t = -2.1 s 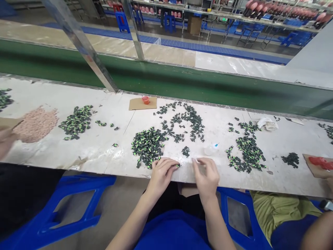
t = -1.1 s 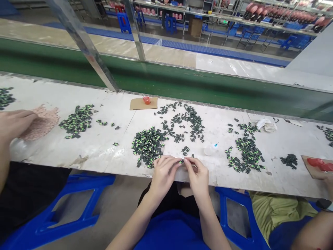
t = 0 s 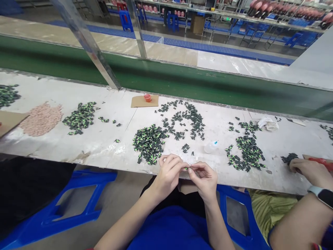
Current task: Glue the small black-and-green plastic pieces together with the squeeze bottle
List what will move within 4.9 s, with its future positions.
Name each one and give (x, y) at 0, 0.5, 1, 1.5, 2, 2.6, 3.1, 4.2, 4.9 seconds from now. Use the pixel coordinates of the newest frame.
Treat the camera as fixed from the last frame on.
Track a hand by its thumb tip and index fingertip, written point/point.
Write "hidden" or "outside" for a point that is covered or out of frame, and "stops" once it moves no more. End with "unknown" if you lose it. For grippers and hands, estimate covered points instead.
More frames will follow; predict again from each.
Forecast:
clear squeeze bottle with blue tip: (210, 147) (210, 147) (210, 147) (210, 147) (216, 157) (200, 161) (197, 159) (197, 160) (214, 148)
small black-and-green plastic piece: (188, 167) (188, 164) (196, 165) hidden hidden hidden hidden hidden hidden
left hand: (181, 165)/(189, 168) (181, 162)/(188, 164) (179, 160)/(188, 161) (163, 141)/(169, 145) (180, 158)/(181, 159) (174, 161)/(177, 157) (174, 160)/(176, 157) (175, 161)/(176, 158) (174, 161)/(178, 160)
right hand: (188, 170)/(190, 168) (189, 167)/(188, 164) (198, 167)/(198, 166) (206, 151)/(216, 146) (214, 160)/(215, 157) (198, 157)/(199, 163) (194, 156)/(195, 161) (195, 155)/(195, 161) (207, 148)/(219, 147)

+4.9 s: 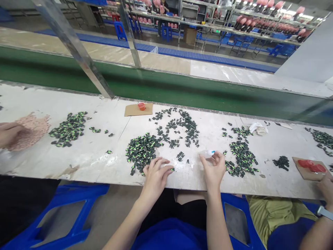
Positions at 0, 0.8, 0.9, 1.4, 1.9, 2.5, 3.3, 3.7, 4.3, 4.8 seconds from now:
clear squeeze bottle with blue tip: (208, 155) (204, 153) (204, 153) (204, 153) (204, 153) (204, 153) (204, 153) (204, 153) (210, 164) (198, 166)
small black-and-green plastic piece: (173, 169) (172, 166) (173, 167) (176, 168) (178, 169) (182, 169) (216, 165) hidden hidden hidden
small black plastic piece: (188, 161) (186, 161) (185, 162) (179, 166) (179, 168) (183, 169) hidden hidden hidden hidden
left hand: (169, 169)/(173, 169) (166, 168)/(172, 167) (168, 168)/(173, 167) (170, 168)/(176, 167) (171, 168)/(178, 169) (174, 168)/(182, 170) (166, 155)/(172, 150) (160, 145)/(165, 148) (172, 168)/(178, 167) (174, 167)/(178, 165)
right hand: (201, 155)/(213, 153) (189, 162)/(185, 163) (186, 165)/(183, 164) (179, 169)/(180, 167) (180, 171)/(178, 171) (181, 173)/(182, 170) (214, 167)/(215, 167) (200, 156)/(206, 152) (210, 162)/(209, 163) (197, 163)/(199, 168)

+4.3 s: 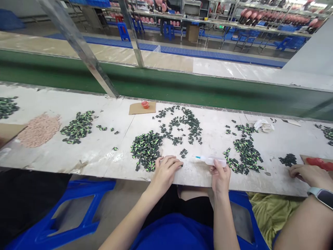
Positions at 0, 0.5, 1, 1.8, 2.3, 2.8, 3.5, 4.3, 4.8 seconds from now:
clear squeeze bottle with blue tip: (213, 161) (201, 163) (199, 162) (200, 163) (201, 163) (213, 149) (213, 154) stops
left hand: (176, 165)/(182, 164) (178, 164)/(181, 162) (178, 164)/(181, 163) (178, 164)/(181, 163) (179, 164)/(180, 164) (181, 156)/(182, 158) (182, 155)/(185, 158) (178, 163)/(183, 165) (177, 163)/(183, 165)
right hand: (213, 159)/(212, 160) (200, 160)/(202, 165) (199, 159)/(200, 165) (200, 159)/(201, 166) (200, 159)/(202, 167) (207, 152)/(220, 150) (206, 161)/(218, 156) (189, 163)/(187, 163) (186, 167)/(185, 167)

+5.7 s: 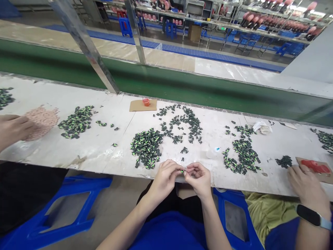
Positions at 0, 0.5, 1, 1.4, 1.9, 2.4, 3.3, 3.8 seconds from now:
clear squeeze bottle with blue tip: (213, 153) (213, 153) (212, 155) (205, 162) (198, 164) (197, 163) (197, 164) (210, 155)
small black-and-green plastic piece: (182, 172) (228, 162) hidden hidden hidden hidden hidden hidden
small black-and-green plastic piece: hidden (171, 161) (173, 162) (178, 165) stops
left hand: (179, 169)/(184, 173) (164, 159)/(171, 159) (171, 162)/(176, 160) (176, 165)/(179, 161) stops
right hand: (183, 172)/(187, 169) (225, 164)/(225, 163) (205, 157)/(212, 155) (207, 160)/(203, 161) (198, 160)/(199, 168) (197, 159)/(198, 168) (197, 160)/(198, 168) (207, 159)/(212, 159)

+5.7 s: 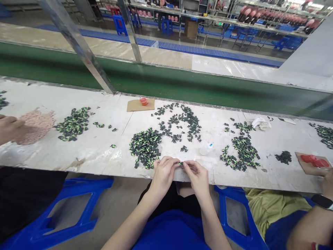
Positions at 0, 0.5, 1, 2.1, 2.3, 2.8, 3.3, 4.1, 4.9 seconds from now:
clear squeeze bottle with blue tip: (206, 149) (206, 149) (206, 149) (206, 149) (206, 149) (213, 157) (205, 161) (196, 160) (195, 160)
left hand: (174, 162)/(180, 163) (176, 165)/(183, 164) (178, 163)/(186, 165) (157, 153)/(163, 155) (157, 152)/(164, 154) (178, 164)/(182, 161) (175, 166)/(177, 163) (175, 163)/(175, 160) (175, 163)/(175, 161)
right hand: (184, 164)/(182, 165) (185, 166)/(184, 167) (186, 169)/(186, 162) (220, 159)/(222, 155) (203, 155)/(212, 148) (207, 162)/(214, 158) (205, 158)/(204, 160) (194, 156)/(196, 161) (195, 156)/(196, 161)

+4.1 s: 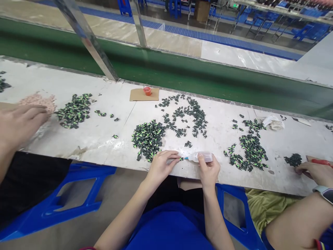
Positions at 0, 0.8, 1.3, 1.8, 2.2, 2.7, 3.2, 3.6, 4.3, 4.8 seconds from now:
clear squeeze bottle with blue tip: (201, 158) (200, 157) (213, 154) (215, 145) stops
small black-and-green plastic piece: (181, 158) (181, 158) (181, 158) (181, 159) (181, 159) (182, 158) (186, 157) (190, 161) hidden hidden
small black plastic piece: hidden hidden hidden hidden (188, 143) (192, 144) (188, 157) (191, 160) hidden hidden
left hand: (179, 158)/(179, 156) (178, 159)/(179, 157) (179, 160)/(180, 156) (183, 145)/(187, 144) (177, 152)/(180, 151) (180, 157)/(185, 158) (183, 157)/(187, 159) (187, 159)/(194, 160) (190, 167)/(195, 167) (153, 147)/(167, 146)
right hand: (200, 153)/(200, 159) (200, 153)/(200, 159) (211, 153)/(216, 157) (209, 149)/(227, 147) (187, 147)/(183, 145) (192, 147)/(189, 147) (190, 157)/(188, 158) (193, 161)/(193, 162) (192, 168)/(193, 164) (230, 157)/(234, 156)

